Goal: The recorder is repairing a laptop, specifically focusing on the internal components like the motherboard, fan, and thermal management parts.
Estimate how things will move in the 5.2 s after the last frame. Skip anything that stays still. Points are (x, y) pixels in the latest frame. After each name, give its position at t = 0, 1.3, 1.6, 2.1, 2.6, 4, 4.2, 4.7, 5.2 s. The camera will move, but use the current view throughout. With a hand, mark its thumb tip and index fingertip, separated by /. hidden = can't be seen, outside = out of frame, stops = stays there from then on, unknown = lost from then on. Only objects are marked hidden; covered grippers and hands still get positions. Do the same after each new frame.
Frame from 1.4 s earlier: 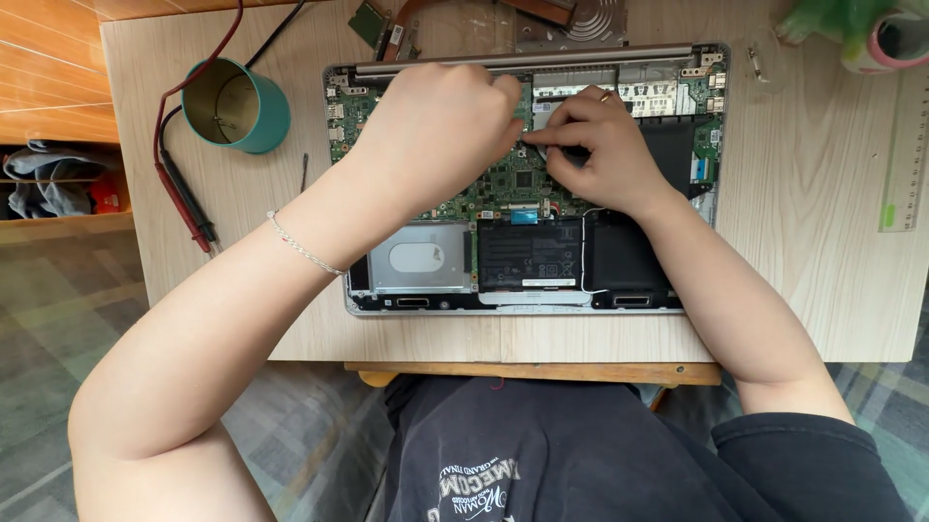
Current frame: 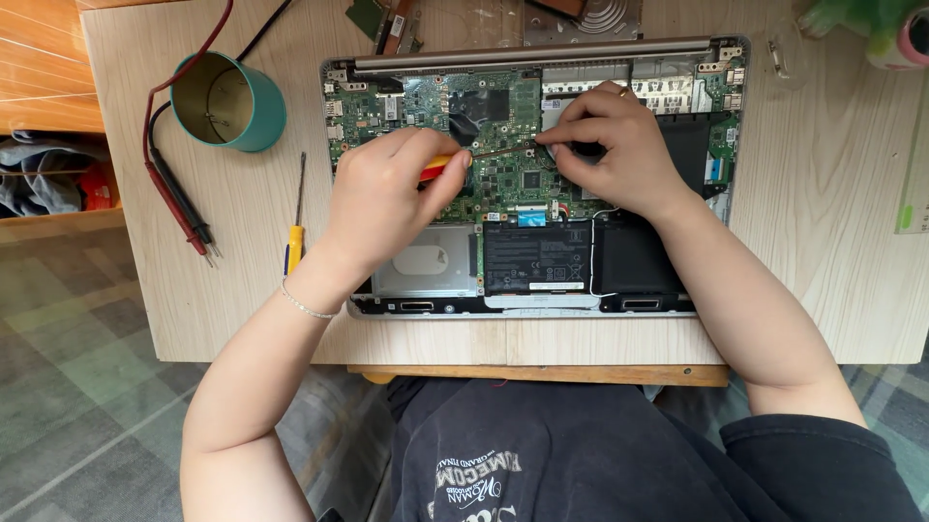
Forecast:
left hand: (466, 157)/(451, 153) (456, 151)/(441, 149) (457, 151)/(445, 150) (456, 153)/(443, 155) (436, 158)/(425, 157) (470, 157)/(449, 156) (467, 151)/(446, 151) (471, 151)/(451, 149) (536, 154)/(531, 150)
right hand: (557, 152)/(543, 140) (556, 152)/(542, 141) (553, 153)/(536, 139) (547, 164)/(530, 149) (542, 165)/(533, 143) (565, 158)/(533, 148) (569, 155)/(534, 145) (568, 154)/(533, 145) (554, 157)/(547, 138)

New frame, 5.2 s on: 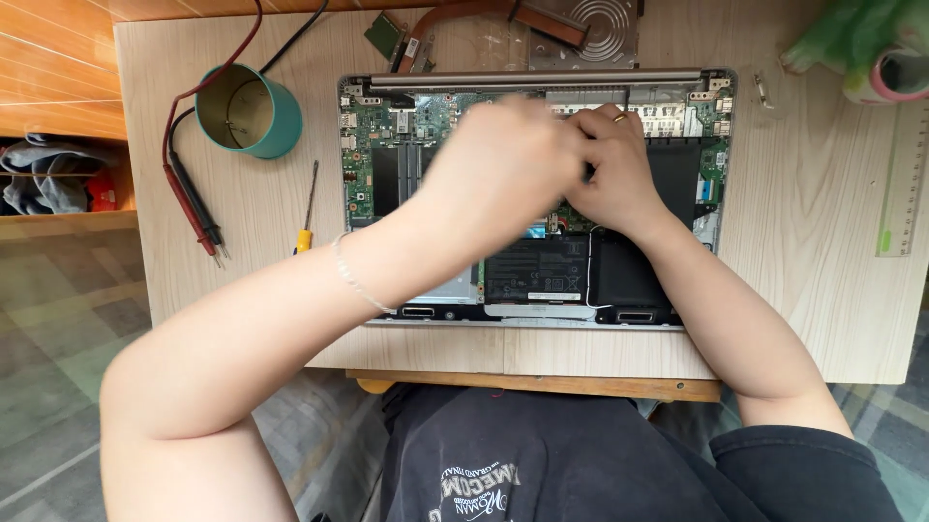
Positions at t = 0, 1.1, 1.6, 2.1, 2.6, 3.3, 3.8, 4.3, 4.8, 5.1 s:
left hand: (538, 163)/(534, 159) (575, 165)/(594, 131) (558, 166)/(575, 132) (549, 150)/(546, 124) (565, 171)/(583, 154) (563, 164)/(571, 152) (558, 151)/(557, 142) (560, 185)/(550, 189) (582, 145)/(583, 138) (563, 139)/(571, 122)
right hand: (554, 171)/(548, 154) (548, 173)/(555, 142) (562, 175)/(558, 158) (563, 171)/(559, 149) (557, 172)/(558, 145) (560, 173)/(559, 147) (558, 174)/(563, 161) (556, 180)/(566, 142) (549, 158)/(555, 142) (545, 165)/(549, 147)

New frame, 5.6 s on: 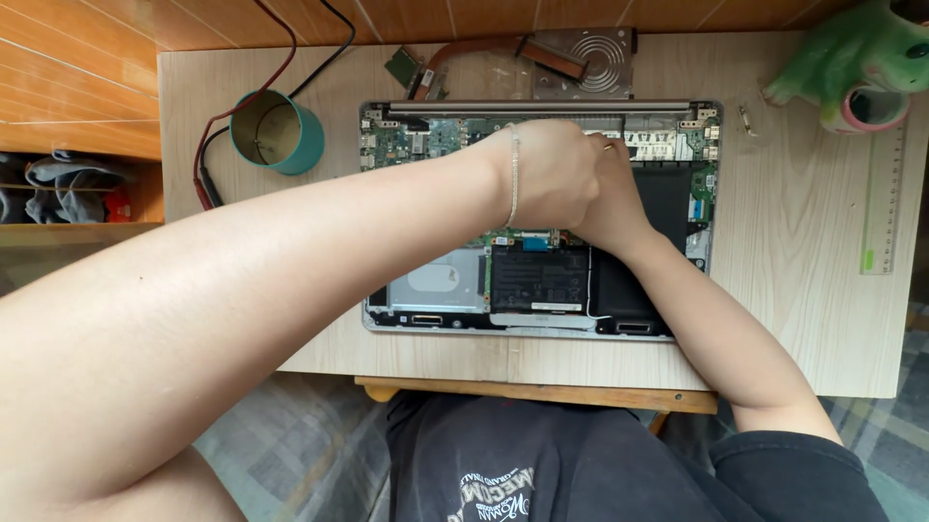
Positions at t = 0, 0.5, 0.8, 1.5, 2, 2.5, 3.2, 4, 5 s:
red and yellow screwdriver: hidden hidden hidden hidden (434, 150) (476, 181) (475, 188) stops
left hand: (544, 194)/(537, 193) (547, 135)/(518, 148) (544, 163)/(548, 142) (474, 171)/(465, 159) (437, 150)/(442, 125) (472, 180)/(485, 162) (470, 191)/(484, 170) (467, 183)/(482, 161) (465, 193)/(477, 177)
right hand: (546, 199)/(550, 171) (536, 183)/(538, 174) (555, 187)/(551, 174) (551, 186)/(539, 178) (552, 208)/(533, 175) (668, 146)/(650, 128) (667, 153)/(640, 136) (650, 160)/(627, 127) (725, 134)/(774, 99)

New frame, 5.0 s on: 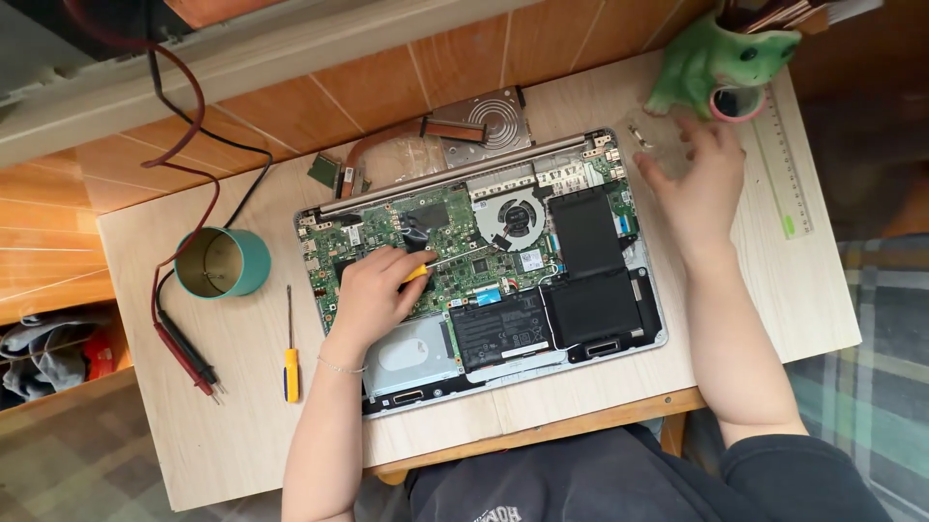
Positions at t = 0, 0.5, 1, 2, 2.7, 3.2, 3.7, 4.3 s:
red and yellow screwdriver: (427, 268) (417, 266) (364, 237) (420, 207) (418, 211) (431, 248) (437, 254) (447, 253)
small clear plastic screw container: (639, 136) (650, 135) (552, 190) (504, 187) (499, 189) (493, 200) stops
left hand: (424, 274)/(431, 257) (421, 271)/(425, 253) (372, 248)/(360, 204) (411, 216)/(408, 205) (394, 218)/(402, 208) (424, 258)/(411, 245) (437, 267)/(420, 255) (454, 270)/(433, 257)
right hand: (642, 160)/(673, 122) (636, 156)/(659, 132) (542, 209)/(546, 169) (510, 206)/(505, 169) (504, 210)/(502, 175) (500, 220)/(493, 184) stops

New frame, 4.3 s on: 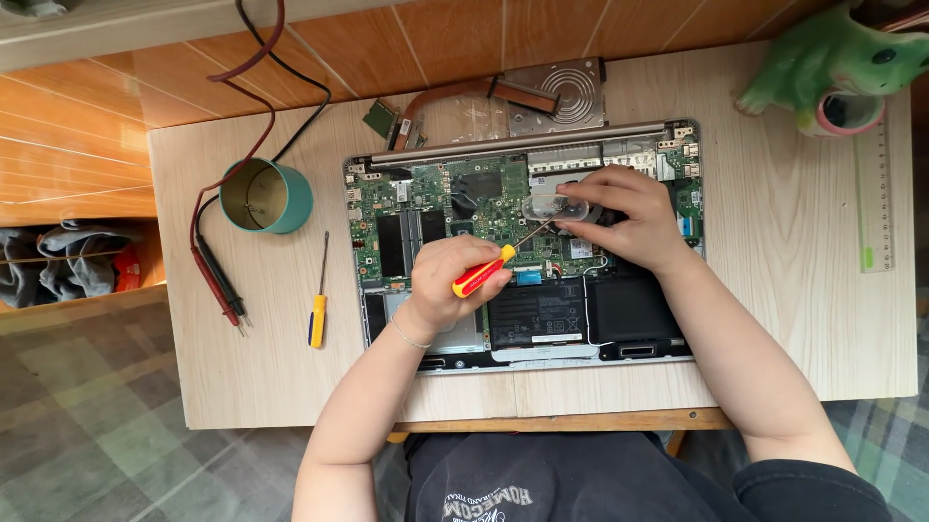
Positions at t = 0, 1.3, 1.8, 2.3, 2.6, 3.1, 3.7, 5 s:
red and yellow screwdriver: (508, 252) (467, 225) (530, 177) (541, 170) (542, 168) (542, 165) (543, 167) (517, 162)
small clear plastic screw container: (557, 207) (734, 175) stops
left hand: (512, 272)/(493, 255) (444, 233)/(444, 221) (514, 172)/(513, 174) (529, 164)/(527, 167) (530, 161)/(528, 165) (531, 160)/(529, 162) (533, 161)/(529, 165) (498, 156)/(500, 159)
right hand: (563, 228)/(562, 189) (720, 197)/(749, 166) (650, 149)/(651, 127) (649, 157)/(641, 146) (645, 179)/(627, 166) (637, 183)/(614, 166) (611, 172)/(616, 164) (619, 197)/(614, 182)

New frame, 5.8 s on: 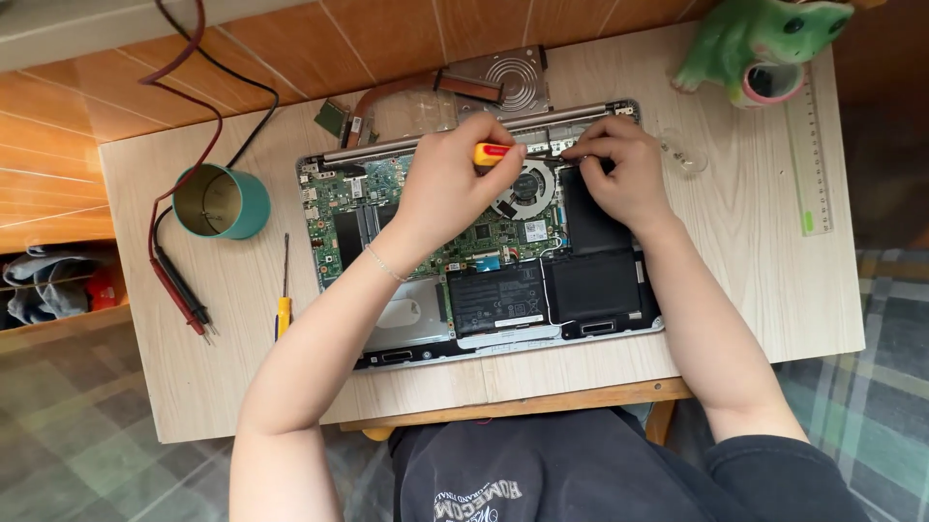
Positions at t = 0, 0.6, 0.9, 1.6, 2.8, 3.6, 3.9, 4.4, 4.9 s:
red and yellow screwdriver: (508, 155) (531, 144) (558, 142) hidden hidden hidden hidden hidden hidden
left hand: (520, 151)/(505, 147) (548, 143)/(526, 137) (576, 140)/(538, 138) (606, 142)/(602, 138) (618, 145)/(624, 131) (609, 140)/(611, 137) (588, 171)/(586, 166) (585, 123)/(582, 124) (608, 164)/(607, 158)
right hand: (589, 160)/(569, 153) (588, 159)/(568, 152) (585, 159)/(579, 157) (577, 158)/(583, 130) (573, 158)/(580, 127) (570, 163)/(580, 130) (570, 167)/(577, 138) (567, 163)/(570, 146) (595, 147)/(599, 141)

